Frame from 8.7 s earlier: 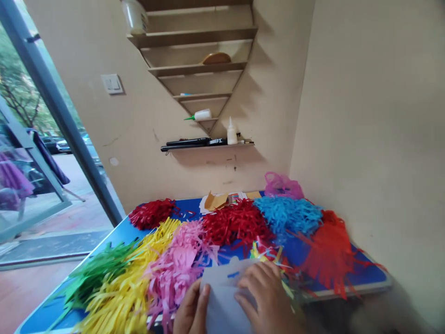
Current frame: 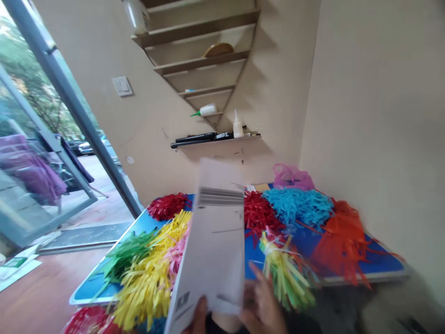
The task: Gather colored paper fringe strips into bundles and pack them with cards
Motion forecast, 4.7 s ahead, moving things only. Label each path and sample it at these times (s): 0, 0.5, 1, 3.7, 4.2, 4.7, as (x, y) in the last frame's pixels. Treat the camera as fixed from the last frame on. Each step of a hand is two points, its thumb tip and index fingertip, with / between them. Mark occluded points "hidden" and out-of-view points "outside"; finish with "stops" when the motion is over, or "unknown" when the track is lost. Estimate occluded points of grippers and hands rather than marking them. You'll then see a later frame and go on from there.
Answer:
white printed packaging pouch: (212, 255) (202, 323) (228, 288) (231, 302) (233, 301) (235, 293)
right hand: (252, 308)/(256, 268) (216, 274)/(213, 281) (245, 258)/(247, 256) (244, 274)/(242, 274) (247, 267)/(242, 279) (254, 258)/(257, 275)

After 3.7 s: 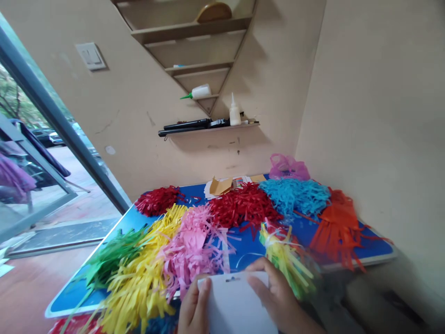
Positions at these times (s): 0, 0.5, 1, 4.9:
white printed packaging pouch: (236, 306) (239, 305) (239, 295) hidden
tan folded cardboard card: (220, 186) (220, 186) (220, 186) (280, 321)
right hand: (249, 274)/(246, 273) (253, 267)/(247, 278) (259, 255)/(261, 272) (281, 300)/(268, 306)

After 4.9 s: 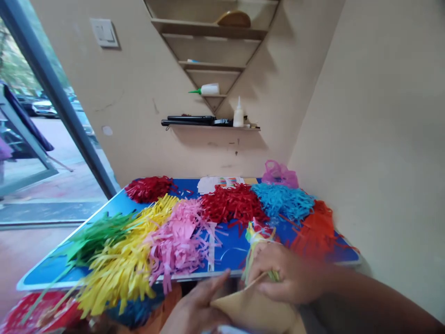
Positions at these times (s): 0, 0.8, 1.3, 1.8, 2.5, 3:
white printed packaging pouch: hidden (247, 321) (242, 303) (240, 300) (240, 305) (231, 312)
tan folded cardboard card: (256, 308) (230, 287) (223, 252) (222, 254) (222, 256) (224, 262)
right hand: (261, 283)/(249, 288) (240, 275)/(226, 281) (252, 256)/(252, 258) (221, 291)/(226, 294) (228, 293)/(232, 285) (261, 292)/(264, 288)

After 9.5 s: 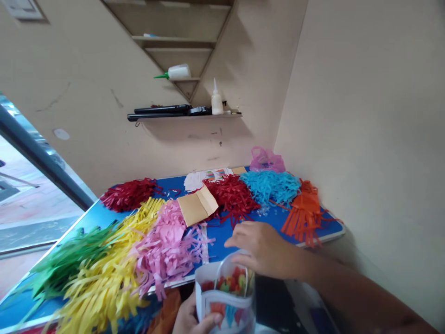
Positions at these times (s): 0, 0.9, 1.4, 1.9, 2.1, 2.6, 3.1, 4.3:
multicolored paper fringe bundle: hidden hidden hidden (228, 265) (229, 261) (230, 259) (233, 261) (233, 257)
right hand: (229, 262)/(227, 256) (250, 271)/(245, 256) (249, 264)/(253, 244) (251, 256)/(248, 250) (250, 255)/(248, 252) (250, 249)/(248, 254) (251, 251)/(247, 235) (240, 244)/(235, 245)

